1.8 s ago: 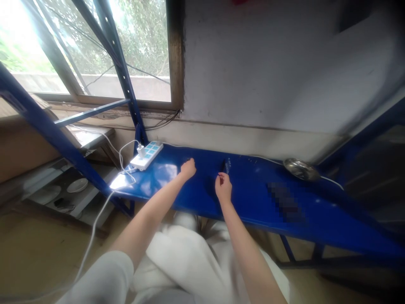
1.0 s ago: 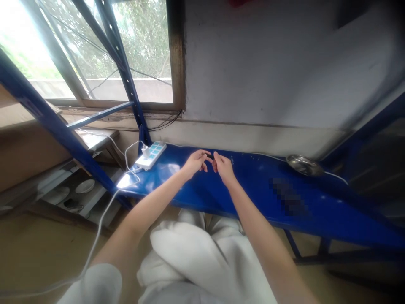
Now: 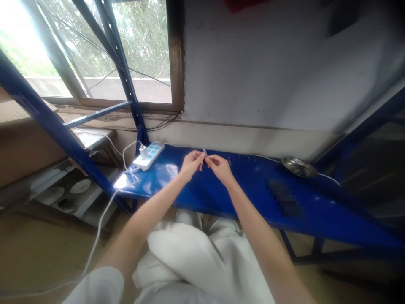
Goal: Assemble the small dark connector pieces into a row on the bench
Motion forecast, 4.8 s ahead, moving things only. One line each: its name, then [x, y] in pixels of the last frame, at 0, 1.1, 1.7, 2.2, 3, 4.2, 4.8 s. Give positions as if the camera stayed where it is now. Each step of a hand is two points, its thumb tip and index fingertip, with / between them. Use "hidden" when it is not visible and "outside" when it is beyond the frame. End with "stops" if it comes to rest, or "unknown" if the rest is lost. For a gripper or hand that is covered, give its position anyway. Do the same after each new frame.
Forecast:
small black connector piece: [204, 158] [224, 166] [224, 171] stops
small clear connector piece: [205, 152] [197, 174] [198, 175] [197, 174] [228, 172] stops
left hand: [206, 154]/[204, 158] [198, 177]/[199, 176] [197, 178]/[199, 177] [197, 178]/[199, 176] [196, 178]/[199, 176] [188, 158]/[187, 152] [191, 163]/[192, 162]
right hand: [206, 159]/[205, 162] [223, 168]/[225, 170] [224, 173]/[225, 176] [222, 173]/[222, 174] [226, 173]/[228, 174] [213, 175]/[214, 174] [212, 175]/[213, 173]

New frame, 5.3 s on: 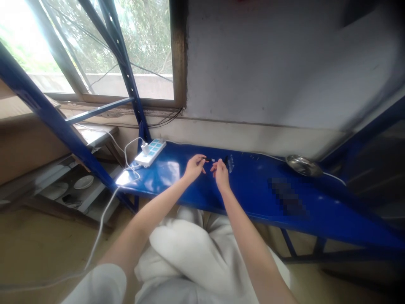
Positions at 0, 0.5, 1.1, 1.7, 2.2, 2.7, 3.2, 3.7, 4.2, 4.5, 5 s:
small black connector piece: [207, 160] [210, 162] [209, 164] [196, 160] [210, 164] [214, 166] [226, 174] stops
small clear connector piece: [213, 160] [214, 163] [216, 161] [214, 160] [212, 158] [201, 166] [214, 169] [223, 171] [231, 172] stops
left hand: [205, 160]/[205, 159] [209, 160]/[210, 159] [207, 160]/[207, 162] [200, 156]/[199, 159] [209, 163]/[208, 163] [207, 165]/[209, 162] [194, 180]/[194, 178] [192, 181]/[194, 180] [192, 181]/[194, 181] [192, 181]/[194, 181] [202, 178]/[203, 170]

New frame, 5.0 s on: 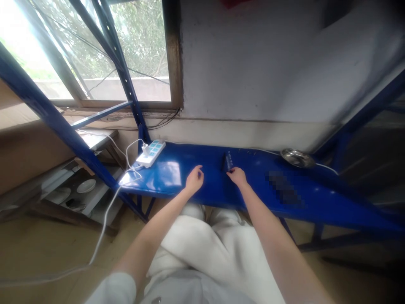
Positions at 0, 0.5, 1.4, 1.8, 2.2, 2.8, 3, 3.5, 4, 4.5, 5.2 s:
small black connector piece: [225, 170] [225, 170] [216, 157] [215, 158] [213, 159] [210, 162] [209, 164] [205, 159] [207, 161] [204, 155] [191, 156]
small clear connector piece: [230, 170] [230, 170] [229, 168] [229, 168] [226, 168] [222, 163] [221, 162] [216, 157] [213, 160] [207, 158] hidden
left hand: [202, 174]/[203, 167] [218, 171]/[223, 163] [217, 158]/[218, 156] [216, 160]/[217, 158] [214, 160]/[215, 159] [211, 163]/[211, 162] [210, 165]/[210, 164] [207, 160]/[205, 158] [208, 160]/[206, 159] [204, 155]/[203, 154] [191, 161]/[191, 159]
right hand: [228, 173]/[231, 170] [228, 172]/[230, 171] [230, 171]/[228, 172] [230, 172]/[230, 170] [226, 169]/[226, 167] [226, 170]/[227, 171] [226, 171]/[227, 172] [221, 156]/[221, 157] [214, 158]/[213, 158] [215, 166]/[215, 158] [226, 167]/[224, 163]

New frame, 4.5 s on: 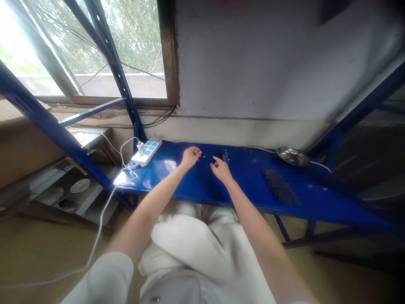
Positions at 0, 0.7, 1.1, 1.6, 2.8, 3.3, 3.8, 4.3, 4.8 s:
small black connector piece: hidden hidden hidden hidden [213, 161] [210, 159] [210, 158] [211, 162] [199, 149]
small clear connector piece: hidden hidden [227, 164] [228, 166] hidden hidden [217, 164] [214, 164] [199, 153]
small black connector piece: [200, 154] [187, 155] [187, 156] hidden [188, 156] stops
small clear connector piece: [204, 156] hidden hidden hidden [188, 159] stops
left hand: [200, 153]/[200, 153] [188, 159]/[187, 158] [187, 161]/[186, 159] [197, 162]/[195, 160] [213, 162]/[214, 160] [211, 161]/[212, 159] [210, 160]/[212, 157] [212, 164]/[213, 162] [200, 148]/[200, 148]
right hand: [211, 164]/[212, 157] [222, 166]/[220, 162] [228, 166]/[226, 165] [228, 168]/[230, 167] [220, 166]/[221, 168] [219, 165]/[219, 168] [217, 166]/[218, 169] [215, 165]/[216, 167] [220, 165]/[220, 165]

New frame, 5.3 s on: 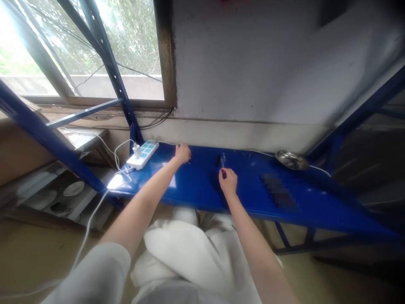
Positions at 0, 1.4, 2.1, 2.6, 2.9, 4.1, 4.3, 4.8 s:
small black connector piece: [219, 164] [219, 164] [219, 164] [217, 163] [210, 163] [196, 166] [196, 167] [201, 170]
small clear connector piece: [223, 163] [223, 163] [223, 163] [223, 163] [223, 163] [209, 165] [209, 166] [210, 169]
left hand: [190, 157]/[190, 157] [189, 158]/[189, 157] [215, 168]/[220, 160] [215, 165]/[216, 165] [210, 165]/[211, 164] [197, 167]/[196, 166] [197, 167]/[196, 166] [201, 170]/[200, 168]
right hand: [222, 171]/[220, 170] [222, 172]/[220, 171] [223, 172]/[222, 171] [223, 173]/[223, 169] [220, 172]/[221, 167] [216, 166]/[215, 168] stops

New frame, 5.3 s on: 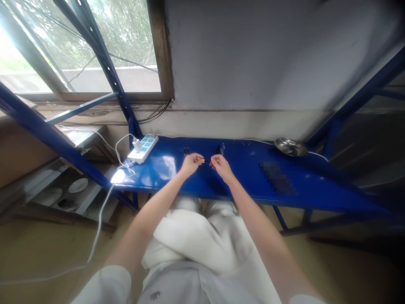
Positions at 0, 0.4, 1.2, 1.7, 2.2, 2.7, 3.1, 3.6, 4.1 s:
small black connector piece: [202, 160] [194, 146] [191, 151] stops
small clear connector piece: [208, 160] [200, 150] [191, 155] stops
left hand: [203, 161]/[203, 159] [194, 146]/[195, 145] [190, 149]/[191, 149] [190, 149]/[191, 148] [192, 151]/[192, 148] [193, 149]/[193, 146] [211, 147]/[213, 144] [217, 157]/[221, 148] [217, 155]/[219, 154]
right hand: [211, 159]/[212, 159] [228, 158]/[228, 157] [226, 161]/[227, 159] stops

